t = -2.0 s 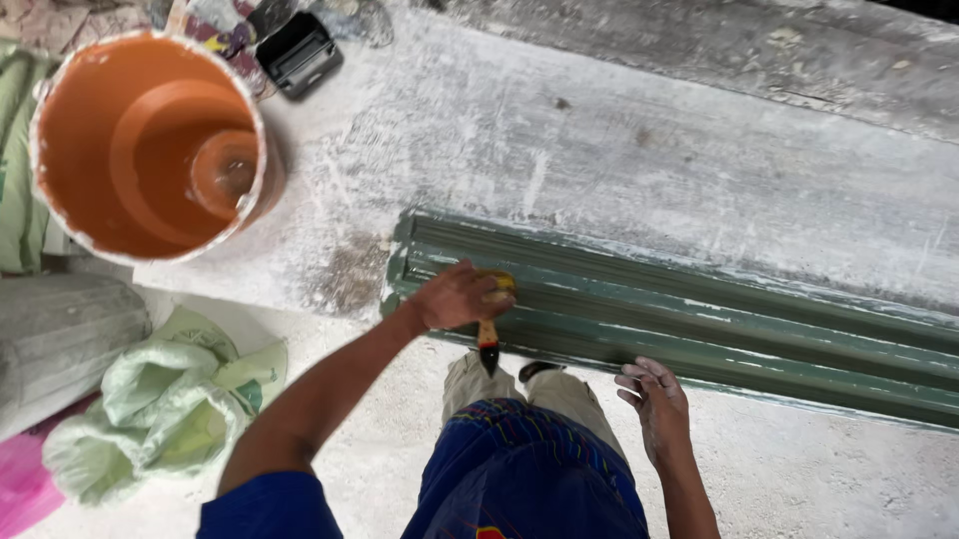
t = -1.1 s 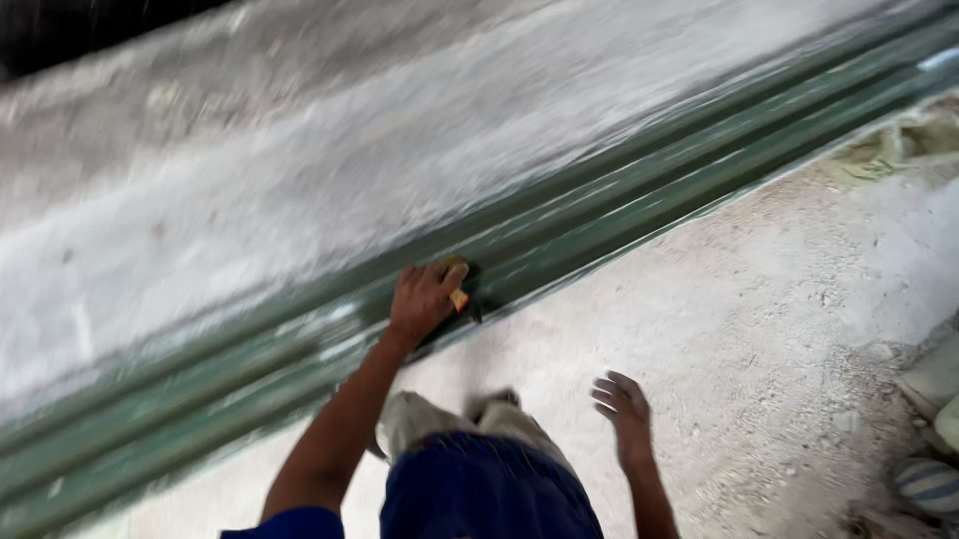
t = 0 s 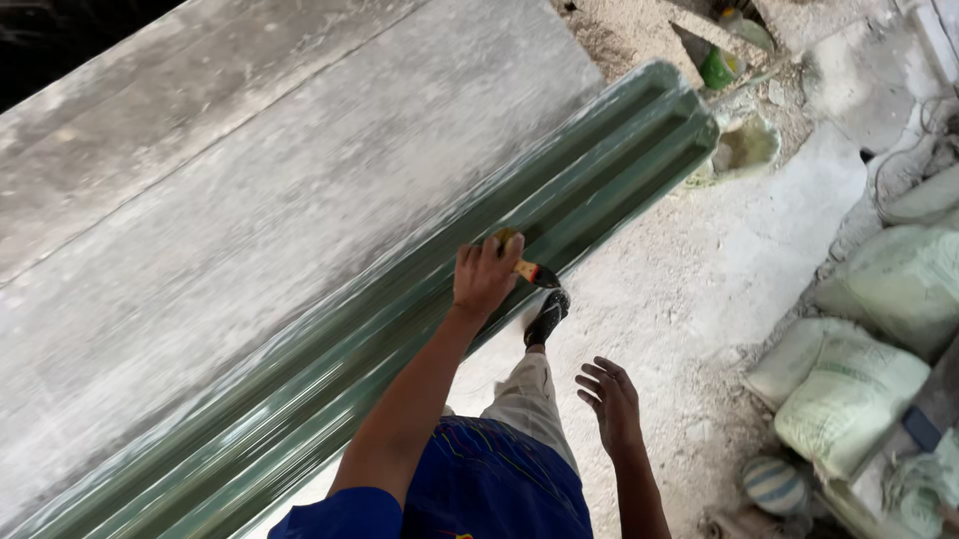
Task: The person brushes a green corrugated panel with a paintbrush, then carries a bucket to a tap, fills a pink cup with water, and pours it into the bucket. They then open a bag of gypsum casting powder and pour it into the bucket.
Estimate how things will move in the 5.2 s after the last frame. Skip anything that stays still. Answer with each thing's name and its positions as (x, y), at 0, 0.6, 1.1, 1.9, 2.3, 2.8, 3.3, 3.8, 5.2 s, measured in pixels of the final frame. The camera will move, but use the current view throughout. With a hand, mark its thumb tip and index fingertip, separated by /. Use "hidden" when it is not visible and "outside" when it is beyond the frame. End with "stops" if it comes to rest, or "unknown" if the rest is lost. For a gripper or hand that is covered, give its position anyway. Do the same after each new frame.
paintbrush with yellow bristles and black-tipped handle: (521, 265) (662, 148) (695, 104) (698, 111) (634, 85) (487, 198) (293, 340) (72, 503) outside
left hand: (512, 270)/(521, 239) (647, 156)/(666, 120) (709, 109)/(719, 81) (704, 112)/(719, 83) (650, 100)/(638, 84) (502, 205)/(487, 193) (307, 363)/(299, 346) (91, 521)/(97, 486) outside
right hand: (605, 376)/(598, 361) (739, 249)/(723, 240) (757, 264)/(740, 256) (742, 255)/(727, 247) (742, 253)/(729, 241) (668, 292)/(658, 279) (473, 434)/(466, 411) outside outside

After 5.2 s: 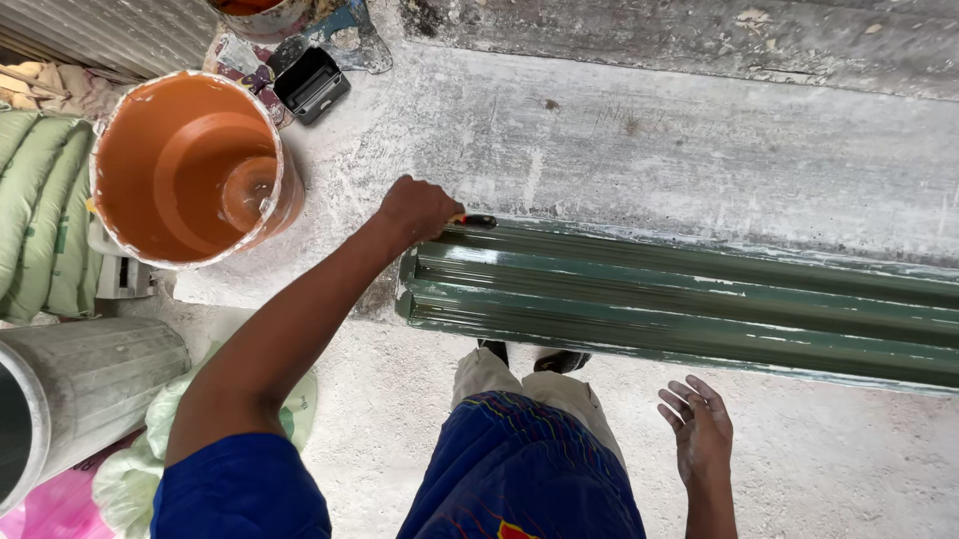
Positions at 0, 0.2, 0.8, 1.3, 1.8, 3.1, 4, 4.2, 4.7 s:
paintbrush with yellow bristles and black-tipped handle: (456, 222) (442, 227) (466, 263) (670, 287) (916, 304) outside outside outside outside
left hand: (440, 224)/(455, 220) (430, 235)/(449, 224) (470, 251)/(487, 240) (661, 276)/(687, 262) (894, 303)/(943, 285) outside outside outside outside
right hand: (694, 396)/(689, 380) (686, 389)/(680, 374) (677, 381)/(668, 368) (725, 407)/(713, 393) (904, 496)/(891, 478) outside outside outside outside

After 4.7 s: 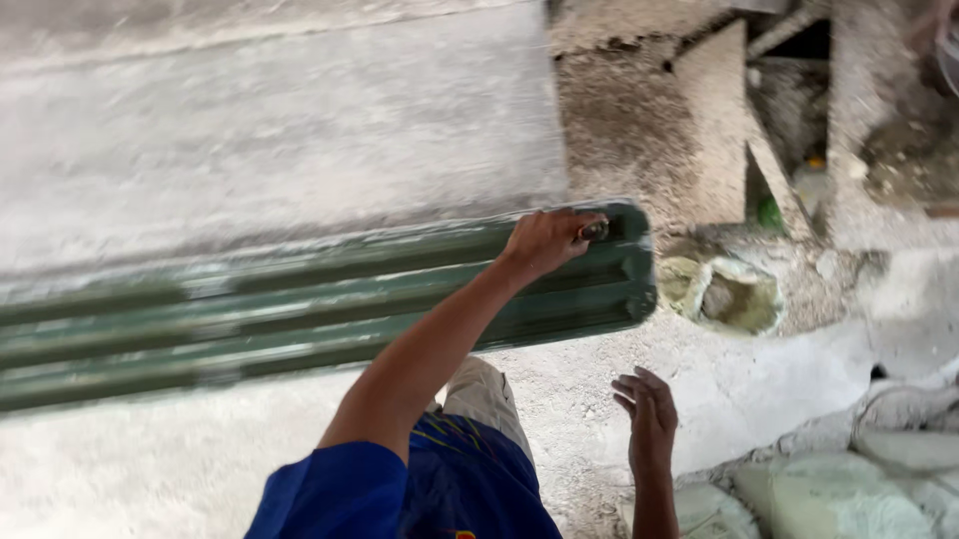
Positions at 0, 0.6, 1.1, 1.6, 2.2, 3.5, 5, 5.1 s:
paintbrush with yellow bristles and black-tipped handle: (586, 232) (195, 274) outside outside outside outside outside outside
left hand: (588, 241)/(600, 214) (233, 272)/(233, 257) outside outside outside outside outside outside
right hand: (642, 391)/(637, 372) (439, 333)/(440, 317) (92, 368)/(98, 355) outside outside outside outside outside

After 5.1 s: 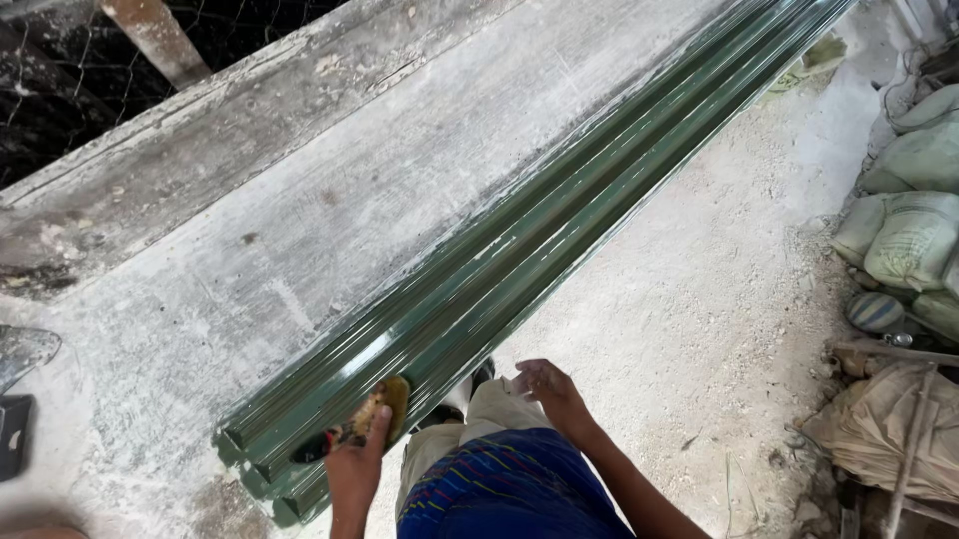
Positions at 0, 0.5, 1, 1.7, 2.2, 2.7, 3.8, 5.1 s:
paintbrush with yellow bristles and black-tipped handle: (360, 421) (333, 487) outside outside outside hidden hidden hidden
orange bucket with white-crusted rim: (27, 532) (27, 532) (27, 532) (282, 462) (398, 463) (591, 426) (948, 149) outside
left hand: (387, 413)/(380, 428) (364, 467)/(349, 457) outside outside outside (492, 378)/(502, 384) (942, 98)/(915, 100) outside
right hand: (531, 377)/(518, 368) (510, 332)/(496, 331) (251, 406)/(251, 383) (361, 466)/(367, 420) (458, 491)/(478, 450) (659, 472)/(663, 444) (932, 210)/(922, 210) outside

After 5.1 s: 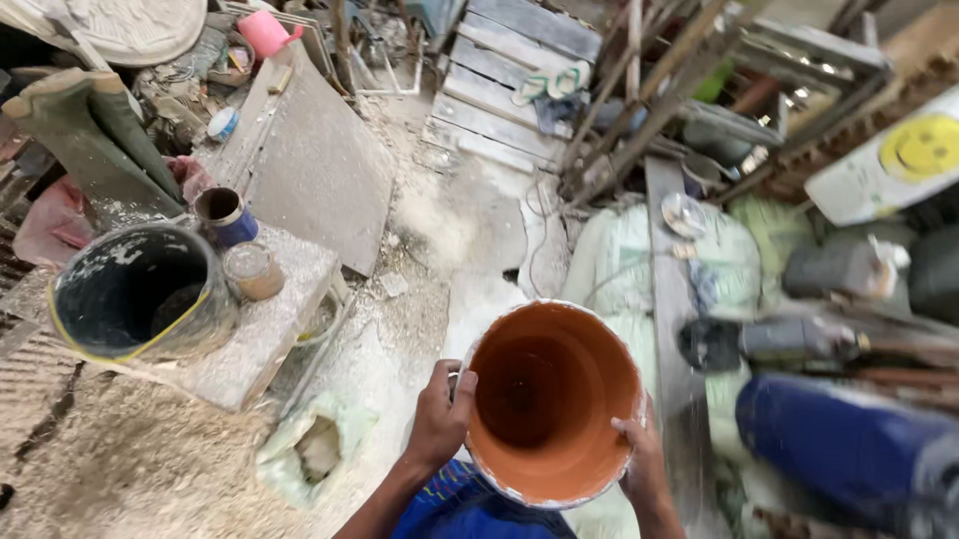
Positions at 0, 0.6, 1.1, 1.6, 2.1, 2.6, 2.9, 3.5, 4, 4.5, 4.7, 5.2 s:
orange bucket with white-crusted rim: (550, 403) (614, 56) outside outside outside outside outside (428, 189) (422, 158) stops
pink plastic cup with handle: (265, 33) (265, 33) (265, 33) (265, 33) (265, 33) (265, 33) (265, 33) (265, 33) (265, 33) (317, 83) (380, 110) (373, 89)
left hand: (469, 375)/(466, 376) (561, 62)/(551, 70) outside outside outside outside (477, 17)/(472, 36) (433, 178)/(437, 184) (318, 47)/(308, 36) (360, 76)/(349, 82) (399, 96)/(395, 107) (392, 85)/(396, 93)
right hand: (619, 422)/(624, 379) (656, 97)/(656, 89) outside outside outside outside outside (374, 39)/(366, 42) (381, 44)/(369, 50) (379, 46)/(370, 51) (376, 54)/(366, 54) (367, 52)/(363, 51)

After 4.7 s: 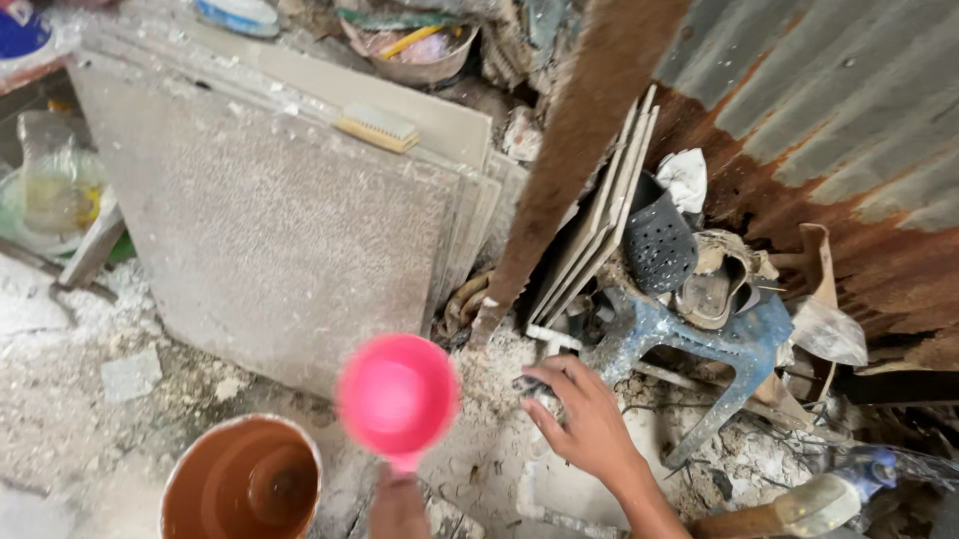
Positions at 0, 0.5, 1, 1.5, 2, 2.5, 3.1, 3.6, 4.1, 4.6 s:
pink plastic cup with handle: (397, 395) (494, 391) (486, 394) (495, 399) (492, 396) (490, 397) (487, 383) (495, 387) (489, 394) (493, 395)
left hand: (407, 458)/(398, 440) (481, 444)/(474, 453) (475, 447)/(475, 463) (484, 449)/(480, 469) (480, 448)/(477, 466) (480, 449)/(477, 466) (466, 428)/(452, 450) (477, 431)/(478, 452) (477, 442)/(474, 463) (482, 445)/(479, 470)
right hand: (525, 405)/(527, 374) (516, 374)/(526, 362) (519, 375)/(529, 362) (520, 376)/(531, 364) (551, 379)/(530, 355) (545, 383)/(523, 361) stops

